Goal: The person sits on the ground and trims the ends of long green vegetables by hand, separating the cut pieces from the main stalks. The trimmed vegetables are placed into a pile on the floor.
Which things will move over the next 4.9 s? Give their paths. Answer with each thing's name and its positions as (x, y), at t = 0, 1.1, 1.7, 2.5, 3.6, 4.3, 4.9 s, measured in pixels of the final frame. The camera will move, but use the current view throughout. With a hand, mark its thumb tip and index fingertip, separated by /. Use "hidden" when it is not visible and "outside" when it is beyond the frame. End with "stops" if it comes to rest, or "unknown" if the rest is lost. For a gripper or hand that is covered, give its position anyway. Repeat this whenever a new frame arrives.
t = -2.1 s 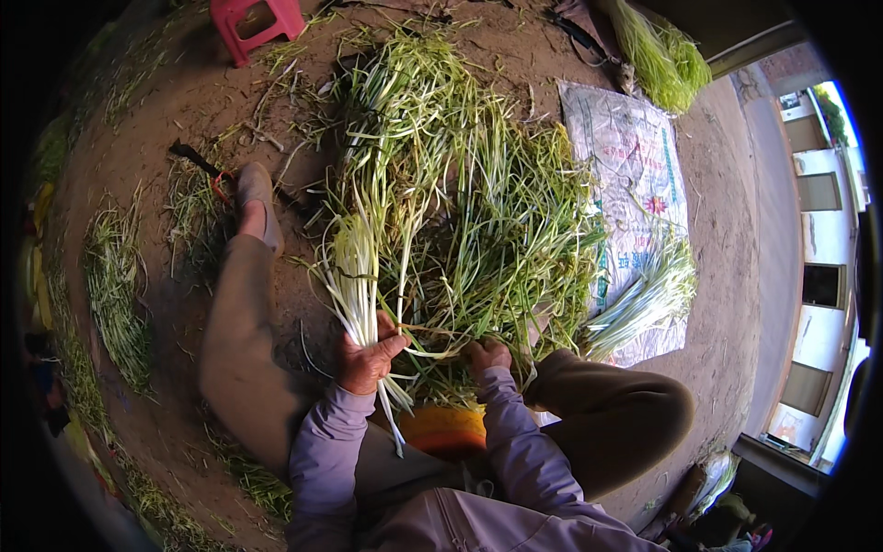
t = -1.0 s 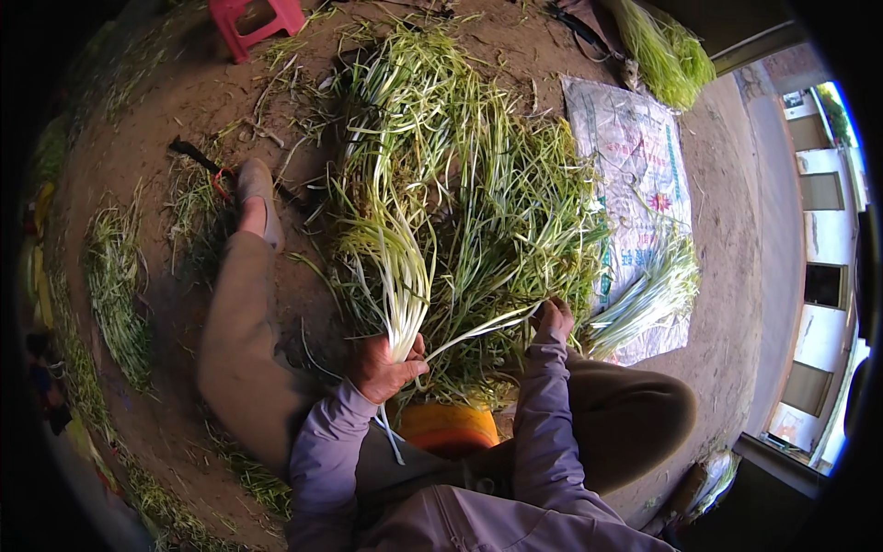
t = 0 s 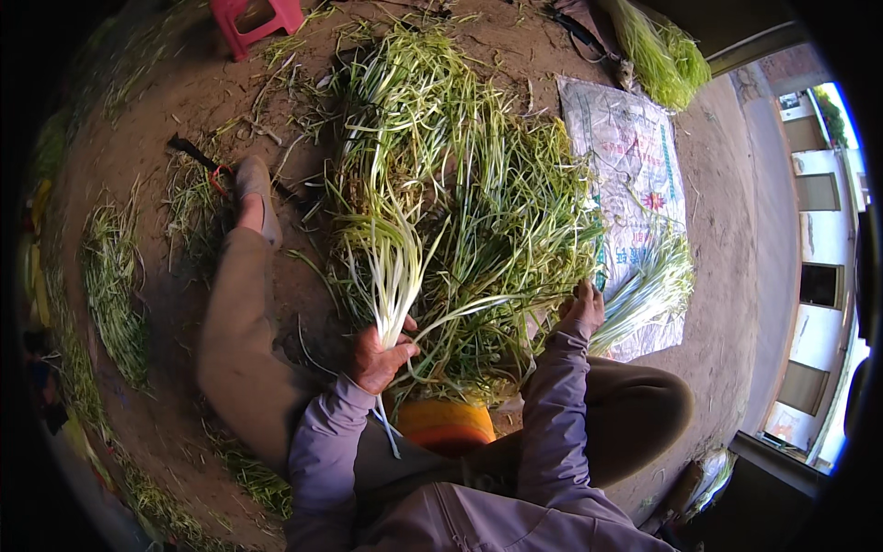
bunch of trimmed pale stalks: (390, 306) (368, 296) (276, 306) (333, 291) (381, 285) (391, 290) (391, 293)
long green vegetable stalk: hidden hidden hidden (465, 210) (439, 268) stops
left hand: (414, 350)/(411, 326) (399, 324)/(396, 310) (313, 311)/(307, 300) (360, 309)/(370, 313) (413, 314)/(406, 307) (419, 329)/(412, 316) (419, 330)/(413, 317)
right hand: (587, 278)/(584, 281) (423, 362)/(429, 368) (453, 391)/(459, 390) (456, 264)/(463, 268) (417, 407)/(427, 402) (438, 340)/(439, 345) (443, 327)/(437, 329)

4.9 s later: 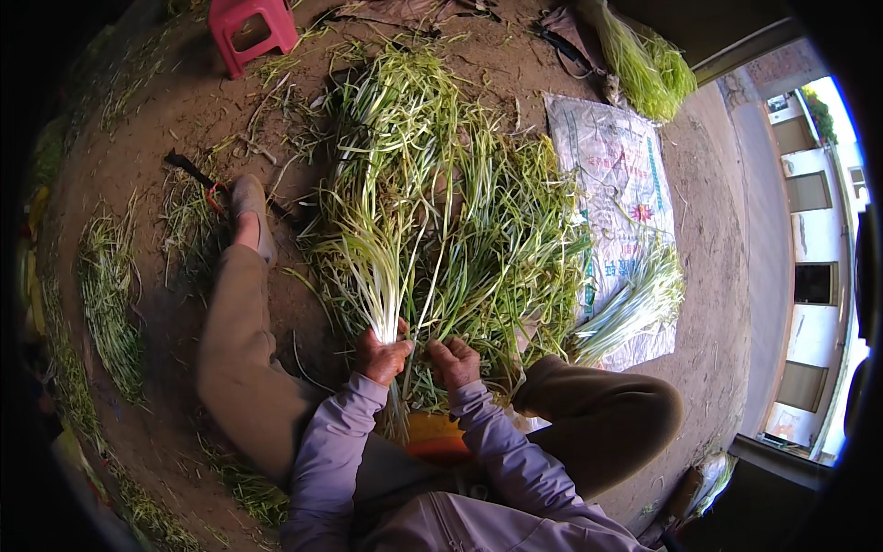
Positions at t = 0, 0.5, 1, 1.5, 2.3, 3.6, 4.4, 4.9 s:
bunch of trimmed pale stalks: (384, 309) (392, 318) (391, 317) (398, 318) (395, 317) (385, 314) (349, 307) (279, 320)
long green vegetable stalk: (433, 283) (444, 296) (440, 302) (438, 304) (431, 293) (422, 281) (388, 272) (340, 267)
left hand: (411, 345)/(405, 332) (419, 358)/(413, 341) (417, 355)/(412, 339) (419, 357)/(417, 341) (420, 351)/(416, 349) (412, 345)/(410, 340) (373, 328)/(379, 330) (317, 351)/(325, 345)
right hand: (434, 342)/(428, 343) (428, 369)/(432, 378) (416, 439)/(421, 429) (425, 374)/(420, 379) (425, 370)/(426, 378) (429, 357)/(436, 352) (474, 288)/(471, 284) (422, 270)/(434, 274)

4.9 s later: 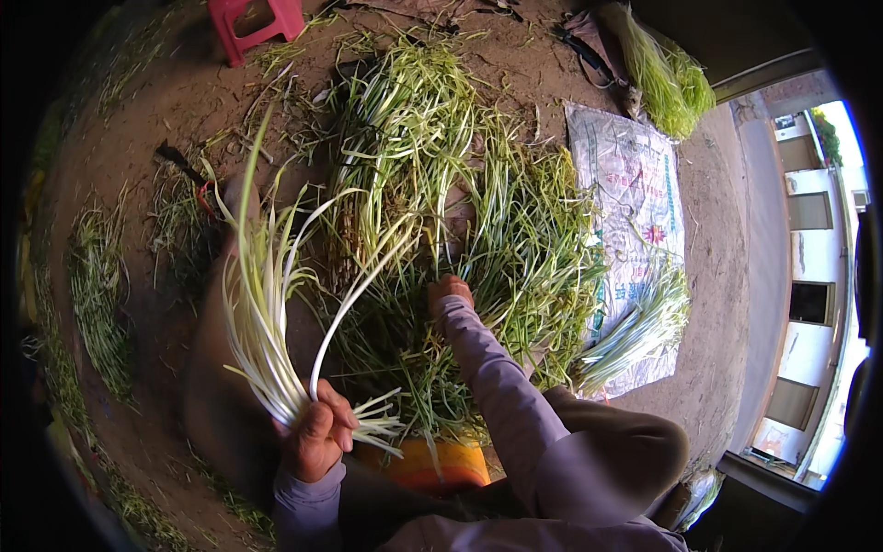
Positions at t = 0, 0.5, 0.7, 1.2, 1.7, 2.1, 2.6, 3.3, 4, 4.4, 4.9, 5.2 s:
bunch of trimmed pale stalks: (273, 370) (170, 422) (140, 440) (323, 355) (355, 350) (369, 323) (377, 323) (386, 328) (348, 325) (382, 337) (341, 337) (337, 335)
long green vegetable stalk: (344, 309) (284, 364) (251, 365) hidden hidden hidden hidden hidden hidden hidden hidden hidden
long green vegetable stalk: hidden hidden (453, 241) (436, 308) (415, 326) (403, 339) (400, 339) (410, 321) (371, 321) (408, 332) (362, 325) (366, 319)
left hand: (319, 411)/(326, 396) (243, 539)/(262, 535) (221, 509)/(233, 510) (354, 383)/(362, 374) (399, 380)/(387, 378) (395, 356)/(390, 352) (401, 358)/(394, 349) (408, 361)/(403, 354) (375, 350)/(378, 345) (406, 367)/(409, 360) (367, 351)/(373, 349) (370, 358)/(374, 355)
right hand: (428, 286)/(440, 291) (439, 284)/(447, 285) (445, 280)/(449, 279) (435, 374)/(431, 371) (412, 437)/(424, 432) (412, 437)/(422, 433) (410, 433)/(422, 428) (427, 383)/(422, 386) (466, 382)/(469, 383) (425, 395)/(414, 396) (443, 401)/(453, 398) (456, 404)/(464, 400)

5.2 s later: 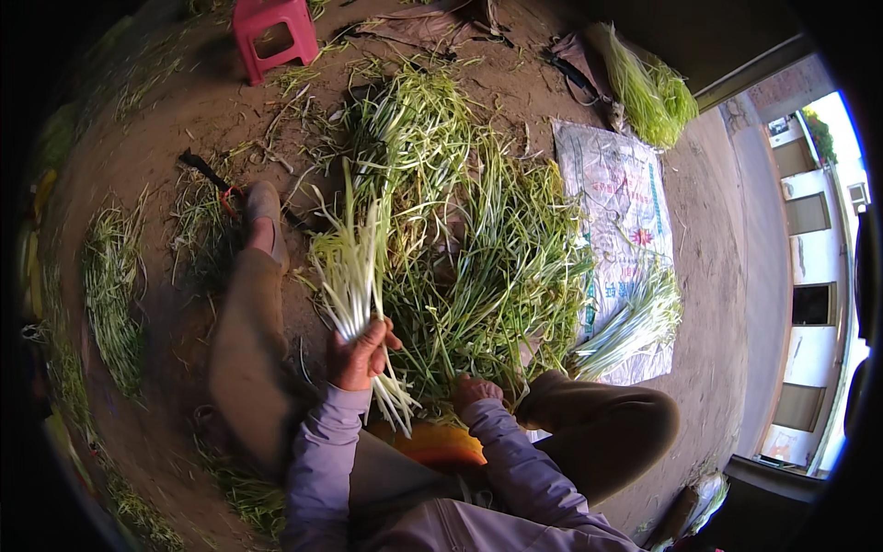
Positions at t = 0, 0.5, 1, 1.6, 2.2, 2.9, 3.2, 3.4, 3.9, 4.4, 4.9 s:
bunch of trimmed pale stalks: (353, 304) (395, 314) (372, 313) (363, 310) (376, 313) (363, 311) (364, 313) (366, 312) (360, 312) (376, 318) (400, 318)
handful of untrimmed green stalks: hidden hidden (481, 221) (481, 221) (478, 231) (515, 281) (504, 271) (504, 271) (504, 271) hidden hidden
long green vegetable stalk: hidden hidden hidden hidden hidden hidden hidden hidden (491, 288) (466, 310) (450, 319)
left hand: (381, 322)/(384, 324) (419, 342)/(419, 338) (398, 333)/(403, 336) (384, 324)/(390, 329) (396, 328)/(401, 341) (388, 327)/(388, 338) (386, 327)/(391, 339) (382, 325)/(392, 338) (377, 325)/(384, 343) (409, 342)/(402, 337) (425, 352)/(415, 341)
right hand: (457, 391)/(464, 388) (436, 317)/(434, 315) (501, 346)/(495, 345) (469, 385)/(471, 386) (460, 306)/(460, 300) (530, 348)/(517, 325) (523, 369)/(518, 361) (519, 332)/(513, 328) (481, 324)/(493, 331) (451, 382)/(461, 383) (426, 392)/(438, 392)

